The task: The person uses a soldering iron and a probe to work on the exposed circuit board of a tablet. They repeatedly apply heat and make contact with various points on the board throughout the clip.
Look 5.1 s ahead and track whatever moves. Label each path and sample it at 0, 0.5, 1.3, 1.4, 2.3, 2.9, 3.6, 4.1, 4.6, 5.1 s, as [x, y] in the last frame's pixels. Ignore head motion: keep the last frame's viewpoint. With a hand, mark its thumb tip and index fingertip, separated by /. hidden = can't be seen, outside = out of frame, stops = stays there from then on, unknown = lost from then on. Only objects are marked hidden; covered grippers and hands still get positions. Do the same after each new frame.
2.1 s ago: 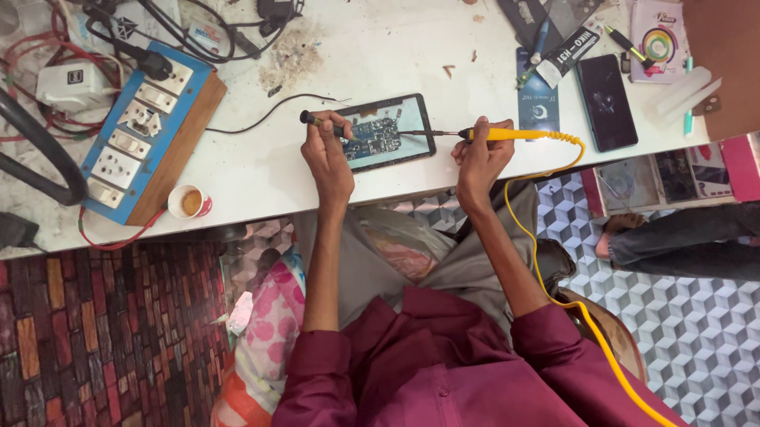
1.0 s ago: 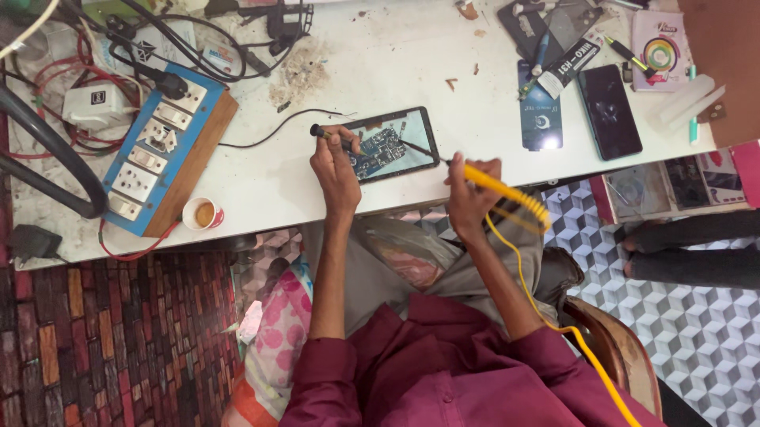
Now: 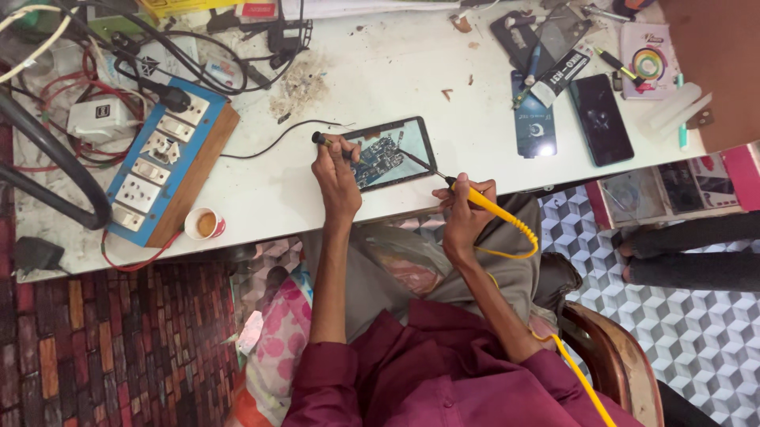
yellow soldering iron: [470, 193] [473, 160] [471, 166] [471, 166] [476, 141] [482, 158] [479, 149] [474, 149] stops
left hand: [335, 140]/[347, 150] [315, 132]/[332, 135] [323, 134]/[341, 141] [328, 134]/[344, 142] [322, 143]/[333, 143] stops
right hand: [464, 176]/[467, 188] [465, 138]/[468, 153] [457, 149]/[464, 164] [459, 146]/[465, 163] [469, 127]/[461, 134] [474, 143]/[477, 152] [470, 135]/[473, 147] [462, 135]/[466, 146] stops

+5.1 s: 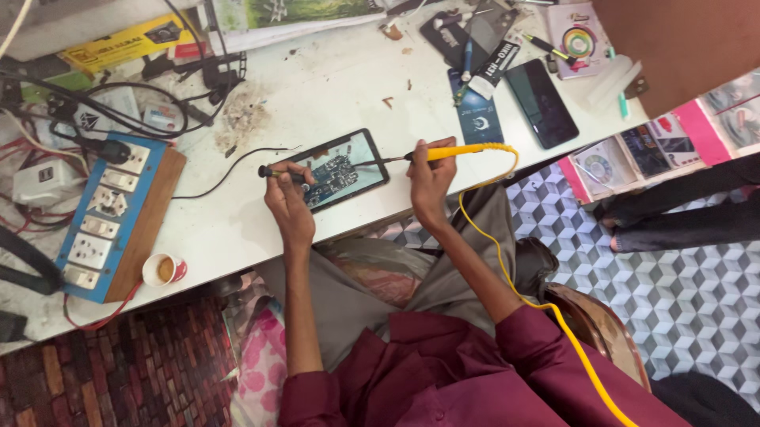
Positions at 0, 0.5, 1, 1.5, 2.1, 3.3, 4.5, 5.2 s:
yellow soldering iron: [432, 153] [438, 154] [439, 152] [424, 145] [429, 125] [439, 147] stops
right hand: [421, 141]/[427, 149] [428, 141]/[431, 150] [428, 139]/[433, 149] [408, 132]/[418, 144] [414, 119]/[420, 131] [426, 135]/[432, 146] stops

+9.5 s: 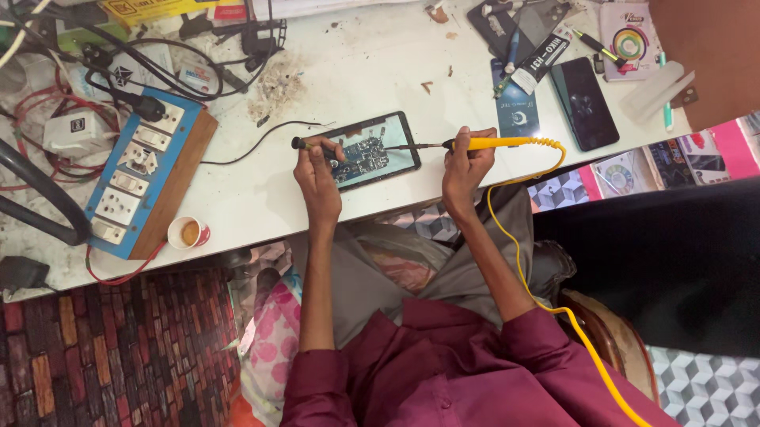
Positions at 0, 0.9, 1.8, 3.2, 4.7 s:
yellow soldering iron: [473, 144] [469, 146] [461, 133] [469, 142] [449, 115]
right hand: [465, 125]/[467, 137] [457, 129]/[461, 143] [446, 120]/[452, 133] [459, 126]/[461, 140] [429, 106]/[434, 121]

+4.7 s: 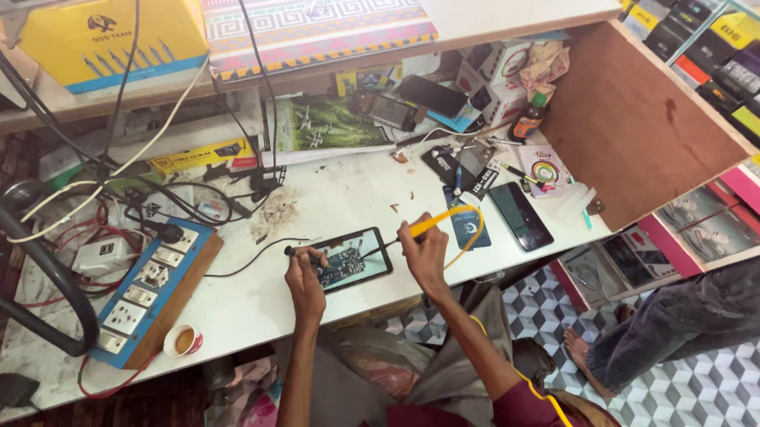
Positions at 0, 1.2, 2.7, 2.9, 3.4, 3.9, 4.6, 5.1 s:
yellow soldering iron: [419, 228] [442, 246] [429, 236] [433, 237] [432, 243] [441, 239] [435, 239] [433, 243]
black and green screwdriver probe: [308, 257] [306, 265] [306, 259] [306, 259] [308, 281] [307, 294] [306, 327] [299, 259]
left hand: [303, 248]/[317, 251] [297, 258]/[314, 260] [298, 252]/[313, 254] [300, 253]/[314, 255] [298, 270]/[314, 277] outside [255, 337]/[286, 326] [291, 256]/[301, 257]
right hand: [402, 222]/[408, 233] [431, 239]/[432, 237] [412, 232]/[419, 223] [417, 230]/[424, 227] [415, 232]/[420, 229] [423, 230]/[430, 228] [422, 233]/[425, 230] [417, 233]/[419, 242]

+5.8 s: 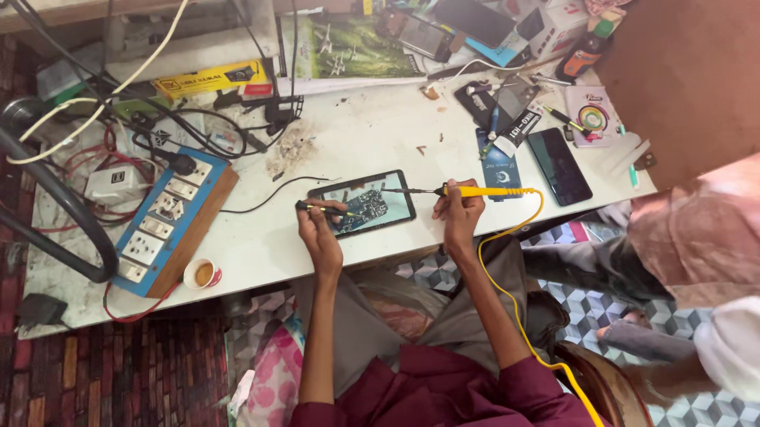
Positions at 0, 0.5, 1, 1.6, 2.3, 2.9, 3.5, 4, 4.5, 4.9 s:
left hand: [314, 204]/[328, 204] [316, 202]/[326, 201] [315, 200]/[326, 201] [315, 200]/[326, 201] [318, 207]/[325, 205] [321, 205]/[328, 203] [320, 206]/[301, 186] [324, 202]/[291, 179] [331, 203]/[293, 181] [331, 206]/[298, 184]
right hand: [451, 178]/[450, 190] [447, 181]/[447, 193] [444, 184]/[446, 197] [444, 183]/[445, 196] [450, 184]/[448, 196] [449, 188]/[449, 199] [442, 188]/[442, 201] stops

